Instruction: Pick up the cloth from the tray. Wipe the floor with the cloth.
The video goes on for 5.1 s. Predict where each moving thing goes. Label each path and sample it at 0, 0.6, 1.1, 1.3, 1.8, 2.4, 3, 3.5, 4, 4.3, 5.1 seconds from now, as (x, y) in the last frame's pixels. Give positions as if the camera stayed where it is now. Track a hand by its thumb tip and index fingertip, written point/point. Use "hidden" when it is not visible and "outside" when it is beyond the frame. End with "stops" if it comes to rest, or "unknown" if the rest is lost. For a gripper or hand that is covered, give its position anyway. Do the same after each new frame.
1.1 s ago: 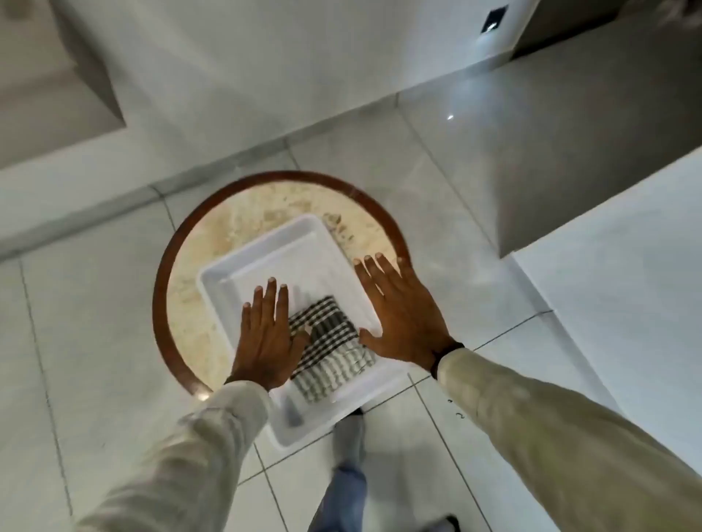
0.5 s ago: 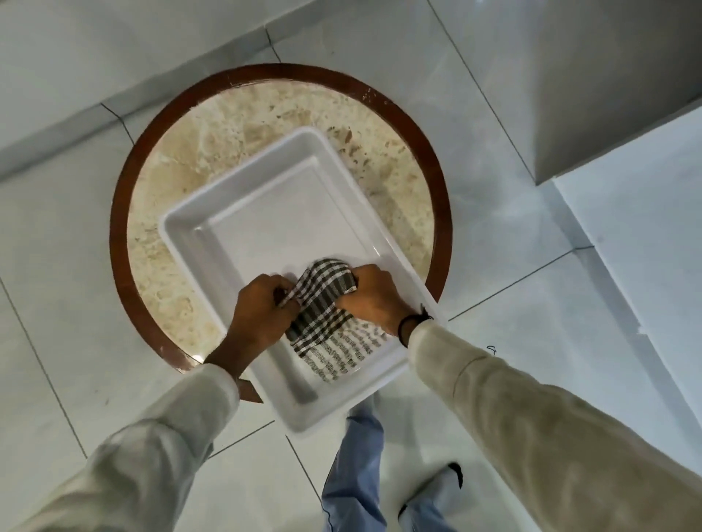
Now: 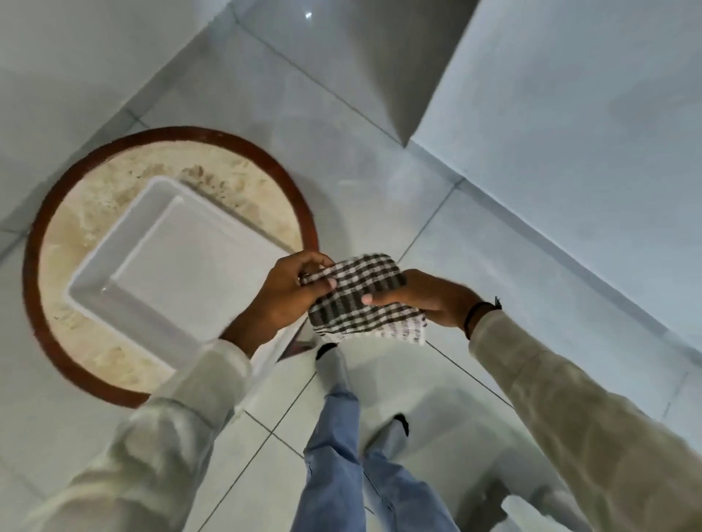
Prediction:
checkered cloth: (364, 298) (450, 336) (441, 322) (441, 325) (441, 316) (437, 301) (447, 312) (445, 302) (439, 302) (446, 312) (426, 311)
left hand: (332, 285)/(332, 272) (405, 300)/(405, 293) (390, 291)/(390, 273) stops
right hand: (366, 303)/(364, 291) (455, 335)/(453, 329) (440, 306)/(452, 299) (425, 314)/(436, 302) (422, 316)/(425, 301) (419, 294)/(429, 281) (431, 306)/(438, 293) (430, 291)/(443, 281) (423, 290)/(436, 281) (431, 304)/(442, 292) (412, 304)/(412, 306)

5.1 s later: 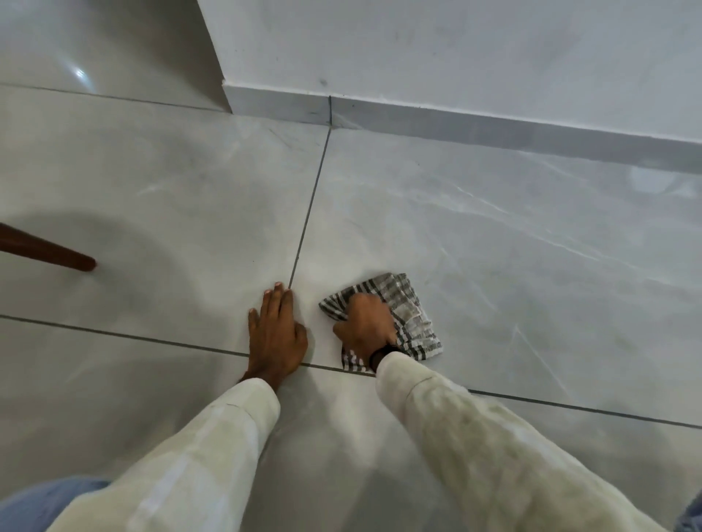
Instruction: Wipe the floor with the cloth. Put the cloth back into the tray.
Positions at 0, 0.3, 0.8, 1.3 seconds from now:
checkered cloth: (383, 320) (356, 304) hidden hidden
left hand: (295, 324)/(286, 292) (329, 291)/(347, 302) unknown
right hand: (348, 323)/(350, 326) (372, 273)/(368, 279) unknown

